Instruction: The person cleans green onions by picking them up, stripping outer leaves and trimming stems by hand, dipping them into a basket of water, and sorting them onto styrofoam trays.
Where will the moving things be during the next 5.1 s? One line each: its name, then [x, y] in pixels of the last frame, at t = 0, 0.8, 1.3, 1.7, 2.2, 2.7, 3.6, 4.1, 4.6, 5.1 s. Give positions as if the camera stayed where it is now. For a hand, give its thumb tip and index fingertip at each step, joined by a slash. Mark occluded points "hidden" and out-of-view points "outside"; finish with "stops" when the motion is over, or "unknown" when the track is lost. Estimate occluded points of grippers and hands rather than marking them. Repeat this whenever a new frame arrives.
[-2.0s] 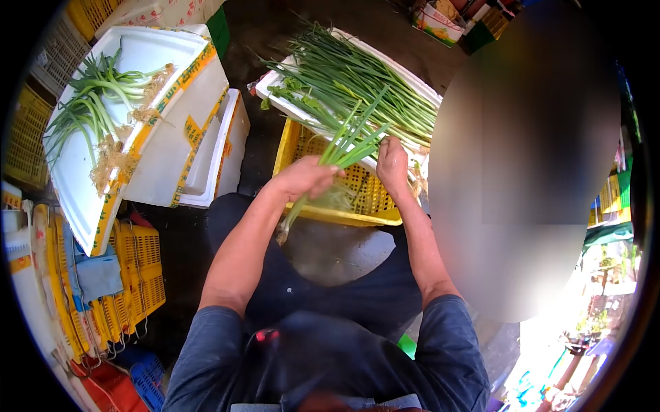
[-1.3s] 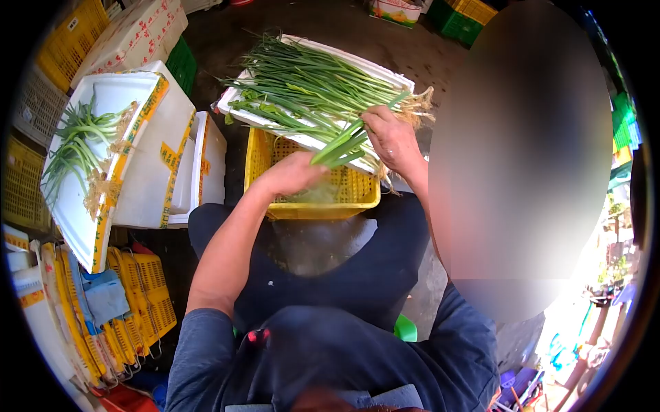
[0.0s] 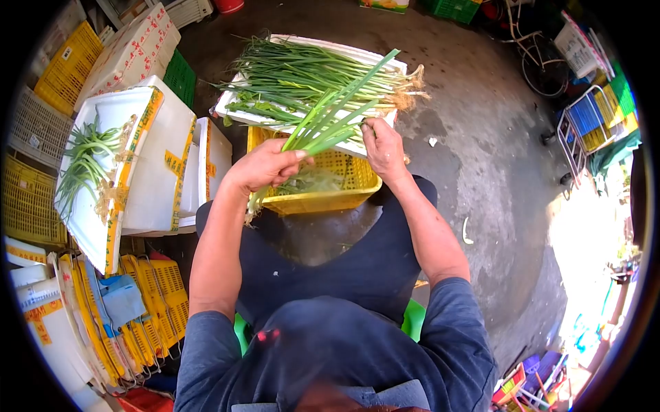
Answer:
bunch of green onions: [301, 142] [204, 138] [91, 133] [76, 164] [81, 173] hidden hidden hidden hidden hidden
thin green onion: hidden hidden hidden hidden hidden hidden [320, 126] [270, 149] [280, 153] [280, 160]
left hand: [305, 153]/[308, 163] [217, 124]/[219, 128] [80, 110]/[88, 113] [55, 190]/[64, 189] [107, 229]/[97, 217] [89, 222]/[75, 210] [302, 181]/[301, 174] [273, 152]/[279, 147] [281, 154]/[288, 155] [276, 151]/[281, 153]
right hand: [365, 129]/[366, 123] [291, 152]/[297, 132] [185, 155]/[185, 145] [90, 152]/[95, 147] [106, 169]/[106, 160] [177, 140]/[174, 132] [357, 125]/[362, 121] [305, 200]/[303, 203] [298, 163]/[296, 161] [291, 160]/[293, 163]

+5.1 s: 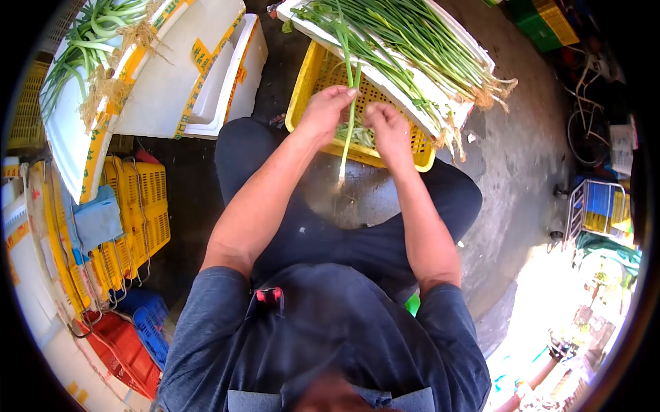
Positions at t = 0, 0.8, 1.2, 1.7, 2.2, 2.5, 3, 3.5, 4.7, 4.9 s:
thin green onion: [353, 101] [350, 98] [337, 90] [318, 79] [323, 82] [326, 83] [329, 87] [328, 87] [335, 84] [337, 83]
left hand: [353, 90]/[356, 94] [350, 88]/[351, 90] [334, 80]/[337, 84] [309, 69]/[315, 72] [318, 70]/[326, 68] [322, 71]/[326, 71] [323, 71]/[323, 75] [324, 70]/[323, 73] [331, 73]/[345, 71] [331, 74]/[347, 71]
right hand: [369, 108]/[366, 111] [357, 128]/[354, 130] [372, 129]/[366, 131] [393, 184]/[393, 188] [366, 119]/[364, 111] [350, 121]/[350, 118] [357, 125]/[353, 129] [355, 130]/[351, 134] [354, 126]/[351, 131] [351, 125]/[352, 128]

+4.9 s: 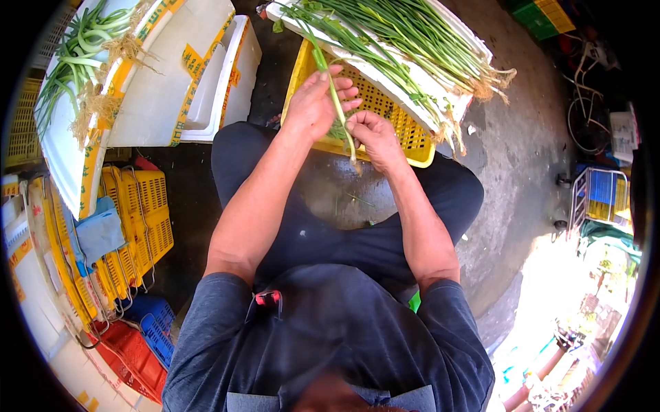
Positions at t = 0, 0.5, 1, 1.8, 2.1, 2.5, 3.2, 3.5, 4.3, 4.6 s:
thin green onion: [330, 82] [332, 84] [330, 82] [331, 82] [350, 87] [337, 96] [386, 85] [412, 99] [333, 86] [333, 87]
left hand: [324, 74]/[340, 70] [325, 75]/[341, 71] [325, 74]/[339, 70] [331, 73]/[334, 76] [355, 89]/[353, 90] [342, 79]/[341, 88] [378, 121]/[375, 125] [381, 132]/[377, 135] [332, 72]/[337, 77] [329, 71]/[331, 77]
right hand: [347, 124]/[348, 127] [345, 126]/[350, 129] [349, 125]/[354, 130] [376, 113]/[374, 111] [368, 79]/[367, 80] [384, 75]/[379, 84] [400, 67]/[397, 76] [466, 52]/[457, 61] [443, 130]/[447, 115] [359, 126]/[359, 115]

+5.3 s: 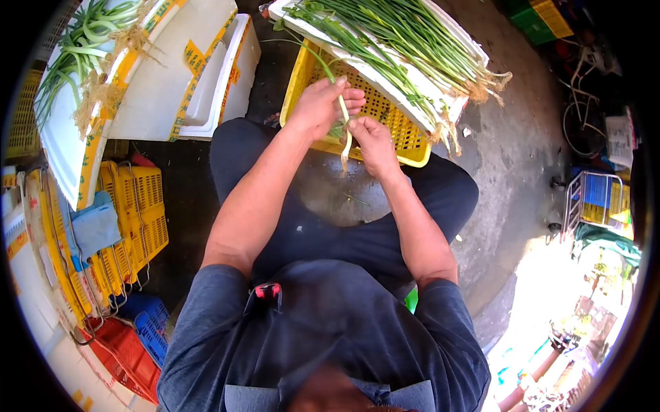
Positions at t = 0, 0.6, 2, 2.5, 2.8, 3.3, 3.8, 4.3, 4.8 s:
thin green onion: [337, 91] [313, 81] [322, 86] [328, 87] [330, 87] [302, 81] [309, 78] [316, 78] [318, 80]
long leafy green onion: hidden hidden [343, 76] [342, 81] [345, 85] [318, 83] [327, 78] stops
left hand: [342, 80]/[348, 85] [307, 65]/[313, 69] [342, 81]/[345, 82] [350, 87]/[349, 88] [349, 87]/[351, 86] [319, 75]/[322, 74] [329, 75]/[331, 67] [334, 75]/[341, 70] [336, 77]/[343, 73]
right hand: [350, 122]/[348, 130] [377, 122]/[370, 131] [373, 141]/[365, 146] [358, 119]/[353, 122] [365, 118]/[360, 123] [424, 146]/[416, 149] [381, 124]/[374, 117] [362, 132]/[358, 137] [367, 131]/[362, 139]

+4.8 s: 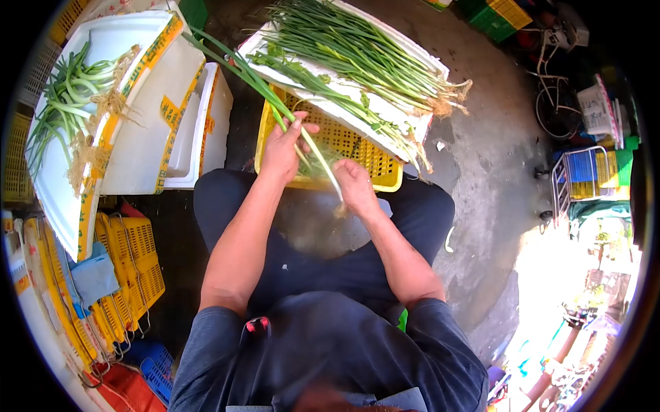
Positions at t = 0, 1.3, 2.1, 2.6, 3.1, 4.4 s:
thin green onion: [283, 126] [341, 140] [347, 148] [346, 154] stops
long leafy green onion: [294, 121] [377, 121] [384, 147] [383, 151] [385, 157] [375, 164]
left hand: [298, 121]/[305, 116] [344, 164]/[350, 154] [340, 168]/[340, 156] [341, 170]/[338, 161] [338, 169]/[337, 159] [335, 173]/[335, 162]
right hand: [335, 167]/[331, 175] [444, 69]/[444, 68] [472, 139]/[474, 136] [475, 145]/[476, 141] [479, 175]/[480, 171] [455, 203]/[449, 204]

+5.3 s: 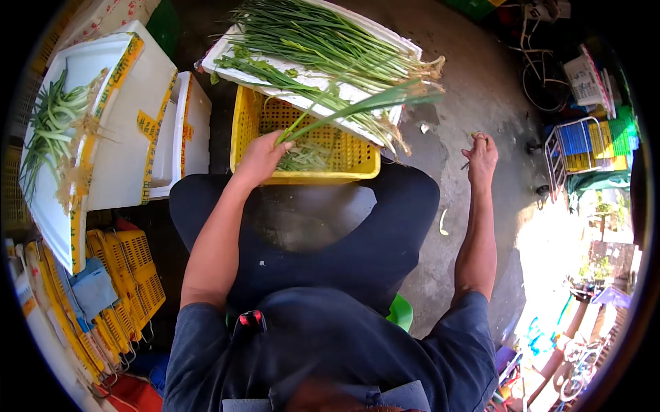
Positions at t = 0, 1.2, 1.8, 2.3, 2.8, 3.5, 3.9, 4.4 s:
thin green onion: [289, 130] [238, 116] [244, 123] [254, 126] [254, 128] [239, 124] [226, 124] [225, 123]
long leafy green onion: [320, 123] [238, 109] [245, 119] [257, 123] [256, 125] [241, 123] [230, 124] [229, 122]
slender green onion: hidden [336, 79] [279, 128] [283, 140] [278, 134] [264, 136] [259, 135] [253, 137]
green onion outer leaf: hidden hidden hidden hidden [287, 114] [309, 150] [365, 186] [355, 142]
left hand: [289, 144]/[287, 140] [258, 108]/[262, 114] [265, 118]/[268, 119] [278, 124]/[273, 131] [275, 126]/[271, 135] [257, 121]/[253, 128] [245, 118]/[242, 125] [244, 116]/[242, 121]
right hand: [478, 134]/[472, 133] [373, 95]/[374, 96] [317, 176]/[317, 173] [289, 144]/[286, 146] [290, 142]/[289, 147] [324, 179]/[326, 183] [372, 201]/[368, 207] [359, 160]/[361, 162]

